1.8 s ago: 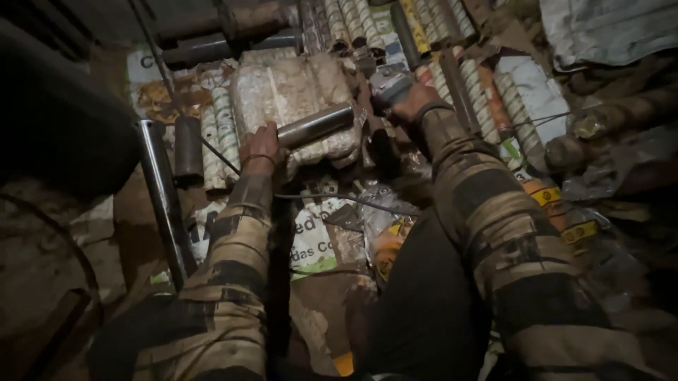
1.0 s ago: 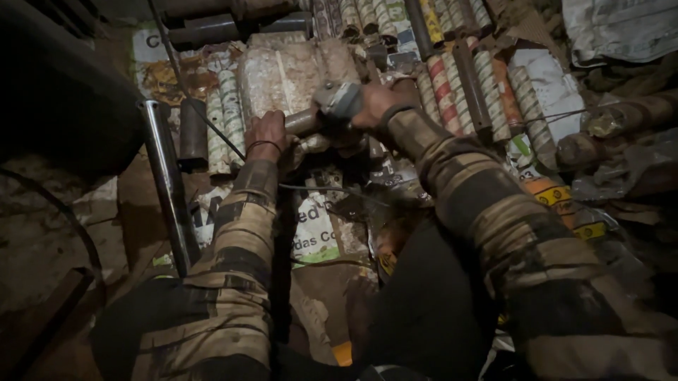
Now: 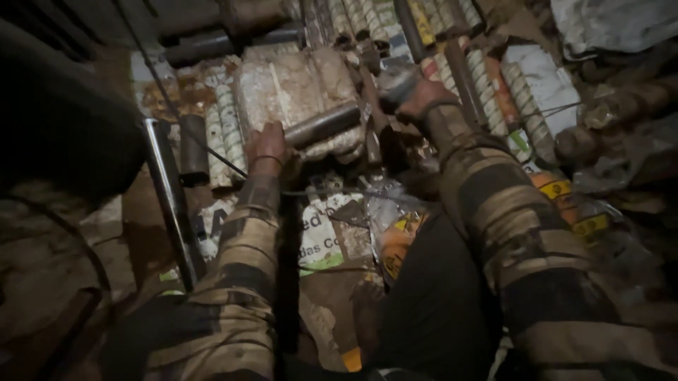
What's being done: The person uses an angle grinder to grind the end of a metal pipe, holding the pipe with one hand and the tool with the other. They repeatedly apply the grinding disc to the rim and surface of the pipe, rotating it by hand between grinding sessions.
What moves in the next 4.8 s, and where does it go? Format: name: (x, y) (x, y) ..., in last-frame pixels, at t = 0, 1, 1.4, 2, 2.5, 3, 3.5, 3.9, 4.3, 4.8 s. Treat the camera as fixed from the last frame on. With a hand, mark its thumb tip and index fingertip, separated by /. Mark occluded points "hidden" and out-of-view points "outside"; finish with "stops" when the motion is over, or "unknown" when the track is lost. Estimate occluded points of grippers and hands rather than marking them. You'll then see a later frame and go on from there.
short steel pipe: (314, 128) (307, 131) (303, 136) (306, 129) (296, 138) stops
corded angle grinder: (400, 88) (395, 85) (391, 87) (382, 88) (378, 90) (387, 106) (372, 113) (361, 109) (346, 112) (343, 114)
left hand: (291, 151)/(279, 132) (279, 143)/(279, 127) (288, 160)/(278, 138) (300, 155)/(277, 124) (402, 150)/(400, 150) (418, 163)/(392, 150) (404, 161)/(394, 157) (390, 159)/(391, 156) (385, 158)/(389, 159) (383, 160)/(389, 161)
right hand: (404, 107)/(423, 81) (402, 103)/(415, 79) (390, 99)/(404, 79) (375, 104)/(384, 93) (380, 106)/(395, 102) (378, 128)/(387, 128) (366, 129)/(368, 116) (355, 120)/(367, 105) (347, 127)/(358, 102) (345, 123)/(355, 98)

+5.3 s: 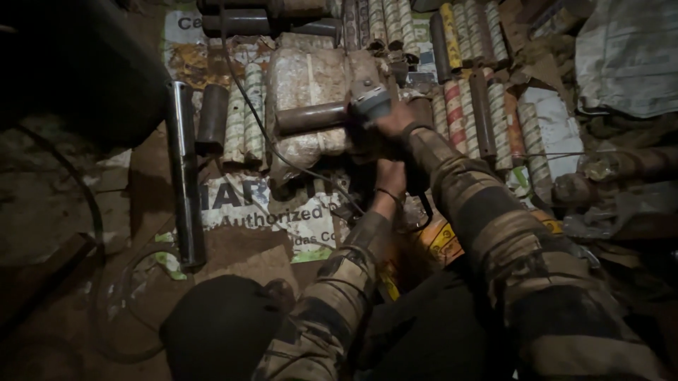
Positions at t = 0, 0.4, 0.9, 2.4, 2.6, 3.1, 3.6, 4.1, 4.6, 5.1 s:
corded angle grinder: (375, 107) (387, 100) (375, 93) (382, 99) (371, 101) (401, 99) (404, 91) (400, 92) (386, 91) (391, 89)
left hand: (401, 153)/(405, 153) (408, 155)/(407, 155) (398, 148)/(399, 153) (397, 158)/(385, 156) (397, 165)/(394, 160) (408, 173)/(391, 159) (303, 131)/(290, 113) (298, 122)/(299, 109) (296, 129)/(290, 108) (310, 112)/(301, 104)
right hand: (376, 118)/(388, 94) (378, 116)/(385, 113) (375, 110)/(390, 87) (373, 117)/(393, 111) (362, 115)/(378, 106) (398, 115)/(415, 107) (403, 106)/(423, 92) (401, 104)/(416, 108) (390, 109)/(405, 114) (392, 107)/(410, 106)

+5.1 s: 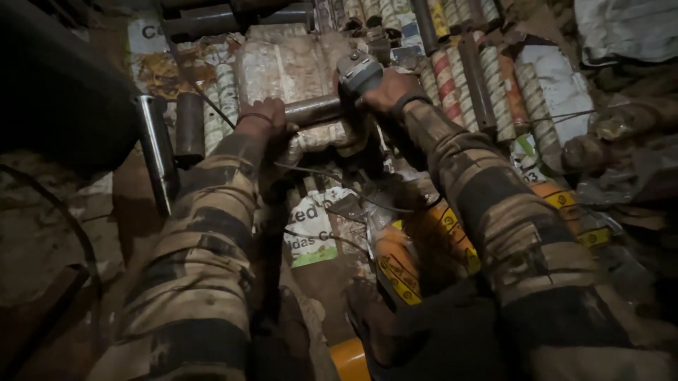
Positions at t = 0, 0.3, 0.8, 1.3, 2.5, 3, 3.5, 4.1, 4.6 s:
short steel pipe: (308, 111) (310, 108) (310, 95) (307, 95) (291, 103) (292, 101) (296, 97) (305, 93) (304, 96)
corded angle grinder: (363, 79) (370, 68) (388, 66) (385, 64) (335, 94) (333, 85) (342, 83) (408, 55) (378, 69)
left hand: (285, 115)/(276, 109) (299, 129)/(279, 110) (284, 125)/(276, 112) (273, 110)/(268, 96) (282, 129)/(271, 107) (280, 121)/(271, 104) (282, 122)/(274, 100) (281, 125)/(272, 106) (280, 127)/(271, 106)
right hand: (367, 98)/(386, 93) (370, 89)/(387, 83) (391, 86)/(410, 82) (389, 86)/(407, 82) (349, 114)/(354, 104) (345, 111)/(344, 89) (354, 98)/(361, 102) (402, 80)/(419, 69) (387, 91)/(401, 93)

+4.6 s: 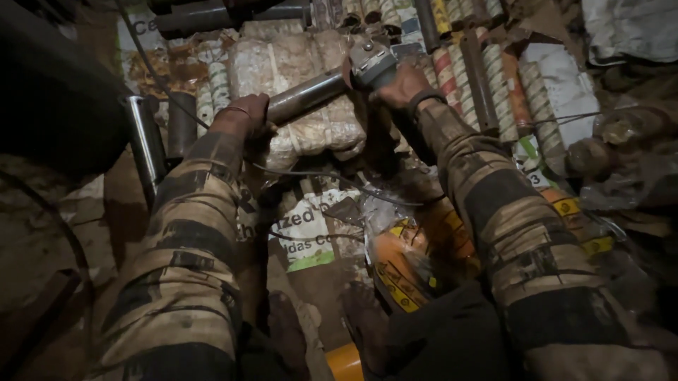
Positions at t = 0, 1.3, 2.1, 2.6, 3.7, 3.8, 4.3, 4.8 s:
corded angle grinder: (376, 70) (355, 62) (356, 63) (352, 66) (387, 65) (384, 64) (372, 72) (370, 73)
left hand: (276, 129)/(267, 107) (264, 120)/(262, 100) (264, 124)/(260, 102) (266, 123)/(260, 105) stops
right hand: (385, 92)/(400, 94) (361, 80)/(378, 85) (365, 86)/(384, 81) (364, 90)/(379, 78) (390, 82)/(404, 76) (389, 82)/(402, 77) (384, 94)/(398, 97) (378, 90)/(395, 100)

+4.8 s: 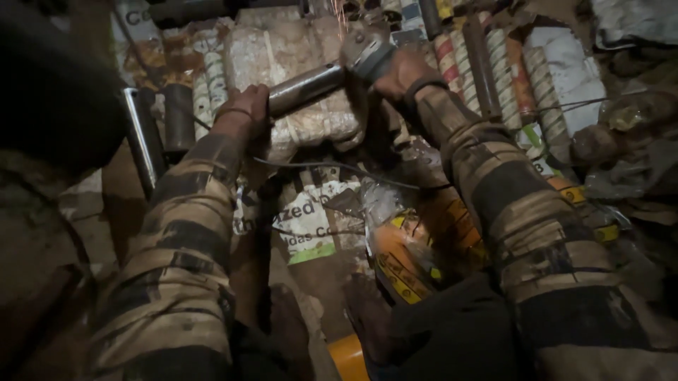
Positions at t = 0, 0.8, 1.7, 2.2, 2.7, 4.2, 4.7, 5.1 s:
short steel pipe: (299, 90) (301, 88) (295, 89) (287, 92) (283, 93) (293, 83) (298, 90) (298, 89)
corded angle grinder: (373, 60) (386, 55) (372, 50) (336, 67) (328, 77) (347, 77) (366, 55) (346, 66)
left hand: (270, 112)/(267, 92) (271, 118)/(265, 92) (265, 113)/(263, 87) (261, 112)/(258, 89) (269, 115)/(261, 88) (265, 90)/(268, 72) (274, 109)/(272, 89) (272, 108)/(270, 88)
right hand: (381, 78)/(399, 87) (393, 68)/(404, 76) (376, 76)/(395, 78) (343, 91)/(357, 91) (349, 66)/(339, 67) (357, 99)/(374, 89) (371, 81)/(391, 74) (361, 91)/(376, 84)

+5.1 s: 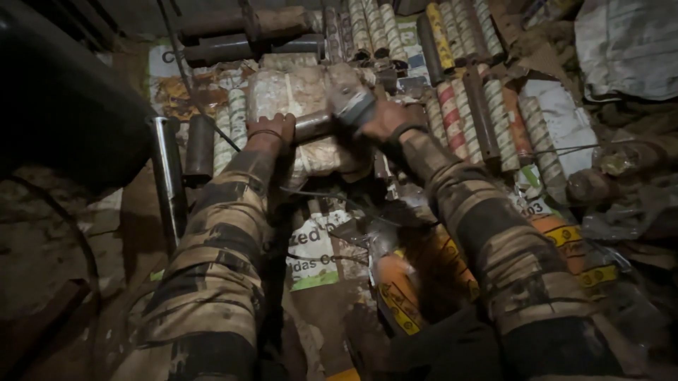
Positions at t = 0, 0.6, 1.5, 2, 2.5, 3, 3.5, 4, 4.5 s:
corded angle grinder: (357, 108) (345, 118) (368, 108) (361, 107) (405, 100) (392, 99) (376, 108) (411, 88) (391, 94)
right hand: (369, 131)/(383, 125) (353, 134)/(363, 139) (376, 134)/(387, 117) (370, 130)/(380, 122) (409, 119)/(422, 112) (395, 117)/(410, 113) (383, 122)/(395, 118) (411, 109)/(424, 107) (392, 116)/(408, 103)

